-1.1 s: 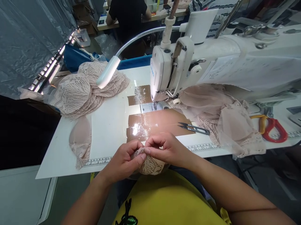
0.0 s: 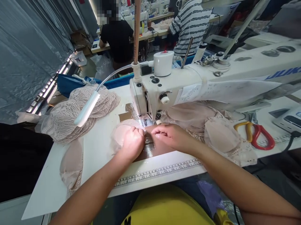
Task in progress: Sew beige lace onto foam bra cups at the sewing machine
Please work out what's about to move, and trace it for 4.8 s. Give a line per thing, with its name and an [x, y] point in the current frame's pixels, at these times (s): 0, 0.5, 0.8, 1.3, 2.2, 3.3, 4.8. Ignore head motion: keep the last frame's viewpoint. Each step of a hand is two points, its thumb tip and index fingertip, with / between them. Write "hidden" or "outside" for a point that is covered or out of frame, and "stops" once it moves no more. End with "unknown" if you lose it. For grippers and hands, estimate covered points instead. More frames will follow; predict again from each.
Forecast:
beige lace-covered foam bra cup: [128, 137] [136, 141] [133, 132] [131, 127] [111, 140] [60, 192] [60, 192]
beige foam bra cup with lace edge: [72, 166] [72, 166] [72, 166] [72, 166] [72, 166] [73, 180] [158, 161]
left hand: [141, 134]/[141, 140] [145, 137]/[148, 135] [143, 132]/[148, 128] [141, 130]/[146, 127] [130, 136]/[130, 128] [60, 181]/[59, 185] [117, 199]/[113, 164]
right hand: [157, 134]/[152, 138] [153, 136]/[150, 137] [153, 133]/[148, 132] [155, 134]/[147, 132] [151, 133]/[145, 129] [147, 150]/[143, 144] [163, 202]/[164, 203]

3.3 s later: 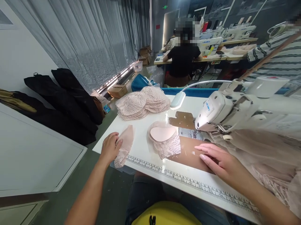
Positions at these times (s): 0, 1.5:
beige foam bra cup with lace edge: [124, 145] [213, 172]
left hand: [121, 139]/[119, 142] [164, 177]/[169, 149]
right hand: [201, 156]/[194, 150] [223, 206]/[221, 209]

